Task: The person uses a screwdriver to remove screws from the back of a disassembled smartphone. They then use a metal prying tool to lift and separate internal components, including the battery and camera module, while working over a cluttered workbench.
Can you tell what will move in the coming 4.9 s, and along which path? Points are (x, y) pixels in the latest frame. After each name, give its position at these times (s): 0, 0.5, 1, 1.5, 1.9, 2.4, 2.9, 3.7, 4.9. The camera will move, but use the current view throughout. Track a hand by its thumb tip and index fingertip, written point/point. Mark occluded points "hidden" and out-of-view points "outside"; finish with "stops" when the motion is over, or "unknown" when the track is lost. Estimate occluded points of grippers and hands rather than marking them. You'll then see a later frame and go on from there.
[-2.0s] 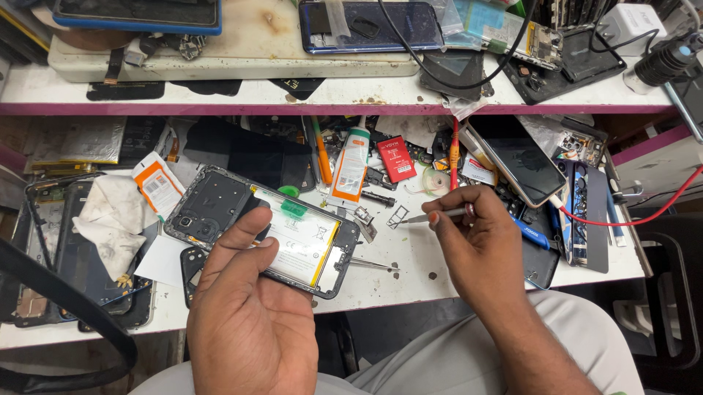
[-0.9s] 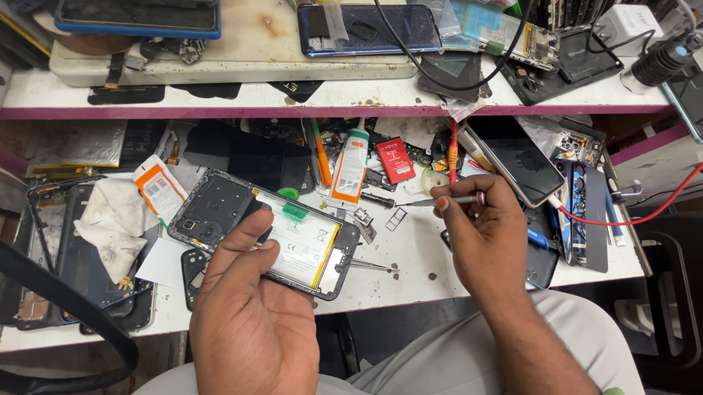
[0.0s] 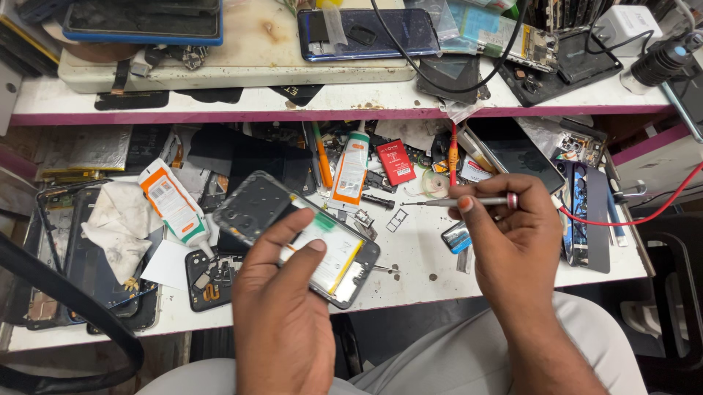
opened smartphone with exposed battery: (298, 238) (309, 242) (307, 243) (372, 259) (371, 259) (362, 252) (361, 254) (357, 253) (327, 241)
silver precision screwdriver with red cap: (464, 202) (445, 208) (449, 208) (474, 223) (470, 230) (468, 237) (471, 236) (483, 235) (456, 254)
left hand: (313, 246)/(309, 216) (320, 249)/(318, 219) (319, 248)/(316, 220) (384, 254)/(392, 233) (383, 254)/(395, 240) (382, 252)/(390, 244) (386, 255)/(392, 245) (376, 253)/(384, 242) (341, 240)/(351, 231)
right hand: (468, 197)/(481, 185) (442, 202)/(454, 194) (446, 202)/(457, 192) (486, 220)/(507, 195) (480, 228)/(500, 200) (479, 234)/(508, 198) (482, 235)/(505, 207) (497, 234)/(529, 203) (458, 254)/(486, 217)

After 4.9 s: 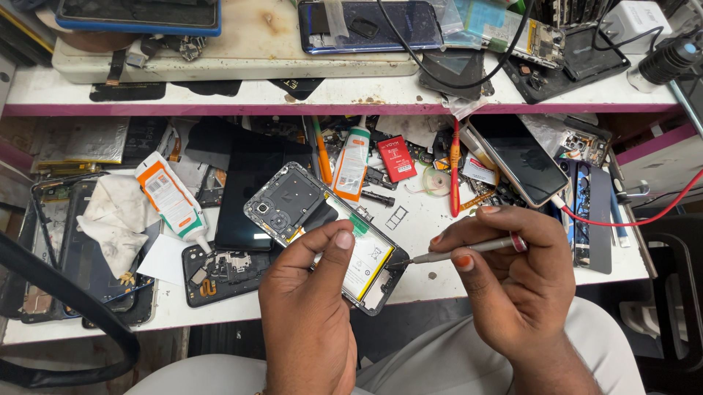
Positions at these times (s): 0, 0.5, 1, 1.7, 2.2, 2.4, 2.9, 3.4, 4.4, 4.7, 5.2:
opened smartphone with exposed battery: (327, 237) (321, 236) (322, 239) (329, 241) (327, 242) (323, 241) (358, 246) (366, 249) (353, 245) (327, 235) (327, 236)
silver precision screwdriver with red cap: (461, 252) (440, 258) (437, 252) (441, 250) (434, 253) (434, 254) (500, 224) (485, 232) (506, 243) (470, 259) (459, 263)
left hand: (342, 237)/(352, 227) (344, 238)/(352, 227) (349, 240)/(357, 229) (347, 241)/(358, 230) (344, 240)/(355, 229) (340, 239)/(351, 228) (386, 256)/(387, 242) (400, 263)/(402, 252) (378, 249)/(380, 239) (339, 238)/(348, 229) (341, 237)/(350, 230)
right hand: (463, 253)/(493, 215) (436, 278)/(447, 232) (427, 268)/(437, 235) (429, 257)/(445, 224) (417, 263)/(433, 223) (415, 267)/(429, 226) (481, 234)/(557, 169) (462, 242)/(533, 177) (475, 251)/(577, 191) (449, 270)/(519, 203) (432, 276)/(491, 206)

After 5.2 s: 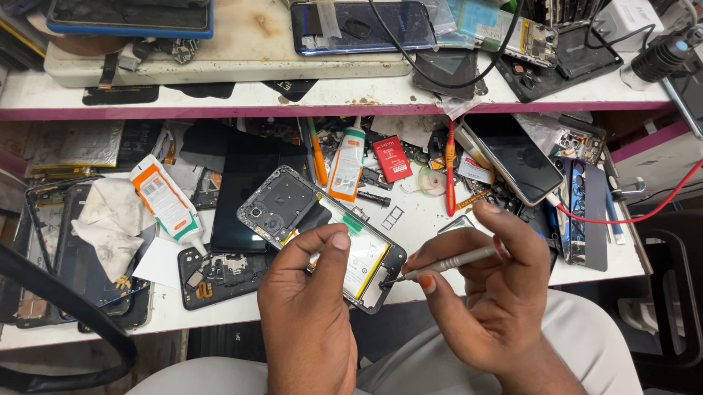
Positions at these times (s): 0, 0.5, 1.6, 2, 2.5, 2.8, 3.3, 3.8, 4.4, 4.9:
opened smartphone with exposed battery: (322, 238) (319, 237) (321, 242) (318, 241) (369, 247) (369, 249) (371, 250) (398, 266) (412, 270) (321, 233)
silver precision screwdriver with red cap: (453, 263) (426, 272) (427, 265) (431, 261) (490, 236) (485, 239) (484, 238) (509, 242) (533, 236) (485, 247)
left hand: (336, 240)/(345, 232) (339, 242)/(345, 234) (341, 245)/(346, 237) (335, 245)/(340, 236) (393, 262)/(394, 249) (395, 260)/(396, 249) (398, 265)/(399, 251) (424, 285)/(423, 270) (436, 294)/(434, 281) (341, 243)/(346, 233)
right hand: (427, 277)/(484, 207) (410, 286)/(422, 253) (404, 274)/(418, 248) (404, 275)/(422, 226) (465, 245)/(547, 188) (460, 251)/(540, 194) (457, 251)/(536, 193) (479, 243)/(597, 197) (506, 228)/(634, 217) (461, 253)/(566, 192)

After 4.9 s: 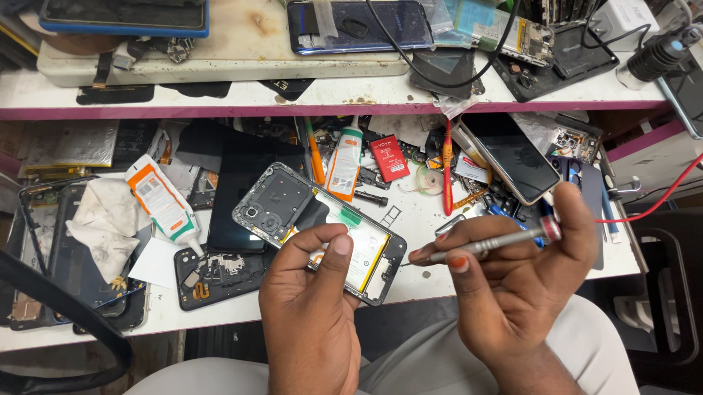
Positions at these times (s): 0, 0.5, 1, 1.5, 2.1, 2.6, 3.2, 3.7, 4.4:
opened smartphone with exposed battery: (320, 233) (318, 234) (317, 235) (309, 234) (303, 236) (307, 239) (305, 237) (345, 240) (364, 242)
silver precision screwdriver with red cap: (483, 246) (449, 266) (437, 273) (420, 280) (421, 275) (413, 281) (409, 283) (482, 237) (486, 236)
left hand: (340, 242)/(344, 232) (338, 238)/(343, 229) (338, 239)/(344, 230) (335, 241)/(340, 231) (331, 241)/(335, 230) (334, 241)/(338, 237) (342, 242)/(337, 240) (390, 258)/(373, 252) (410, 271)/(398, 264)
right hand: (459, 252)/(564, 190) (425, 282)/(498, 210) (416, 289)/(475, 219) (424, 303)/(435, 254) (409, 293)/(425, 245) (397, 305)/(402, 257) (387, 297)/(395, 260) (468, 241)/(534, 178) (476, 241)/(533, 183)

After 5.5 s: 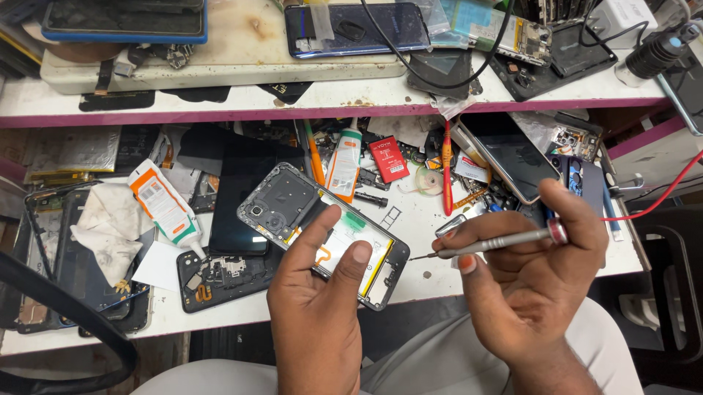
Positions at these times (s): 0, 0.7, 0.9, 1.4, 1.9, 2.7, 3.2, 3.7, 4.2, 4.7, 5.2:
opened smartphone with exposed battery: (323, 236) (324, 236) (323, 236) (317, 234) (296, 228) (290, 235) (225, 219) (217, 222) (222, 225) stops
silver precision screwdriver with red cap: (492, 244) (468, 253) (470, 252) (450, 257) (435, 247) (415, 249) (431, 221) (406, 222) (405, 222) (393, 221) (402, 209)
left hand: (368, 248)/(344, 212) (369, 248)/(344, 210) (367, 251)/(344, 210) (362, 250)/(343, 213) (339, 255)/(322, 211) (329, 259)/(308, 212) (276, 250)/(243, 200) (259, 249)/(230, 195) (263, 250)/(240, 198) stops
right hand: (468, 254)/(552, 196) (450, 266)/(508, 204) (452, 266)/(511, 203) (419, 267)/(473, 210) (426, 253)/(448, 228) (406, 264)/(418, 233) (432, 216)/(444, 204) (410, 218)/(415, 208) (408, 218)/(414, 210) (402, 216)/(405, 209) (416, 203)/(419, 198)

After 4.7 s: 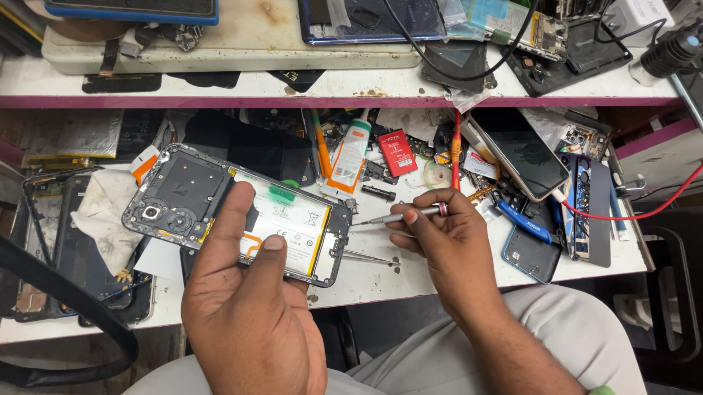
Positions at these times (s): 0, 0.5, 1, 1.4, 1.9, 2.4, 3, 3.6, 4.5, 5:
silver precision screwdriver with red cap: (402, 216) (413, 204) (538, 174) hidden hidden hidden (433, 204) (439, 208) (431, 212) (434, 214)
right hand: (411, 211)/(415, 203) (427, 198)/(430, 193) (556, 170)/(575, 147) (513, 279)/(504, 265) (496, 295)/(484, 285) (487, 276)/(474, 271) (442, 211)/(440, 205) (453, 211)/(451, 207) (448, 215)/(444, 207) (462, 215)/(456, 210)

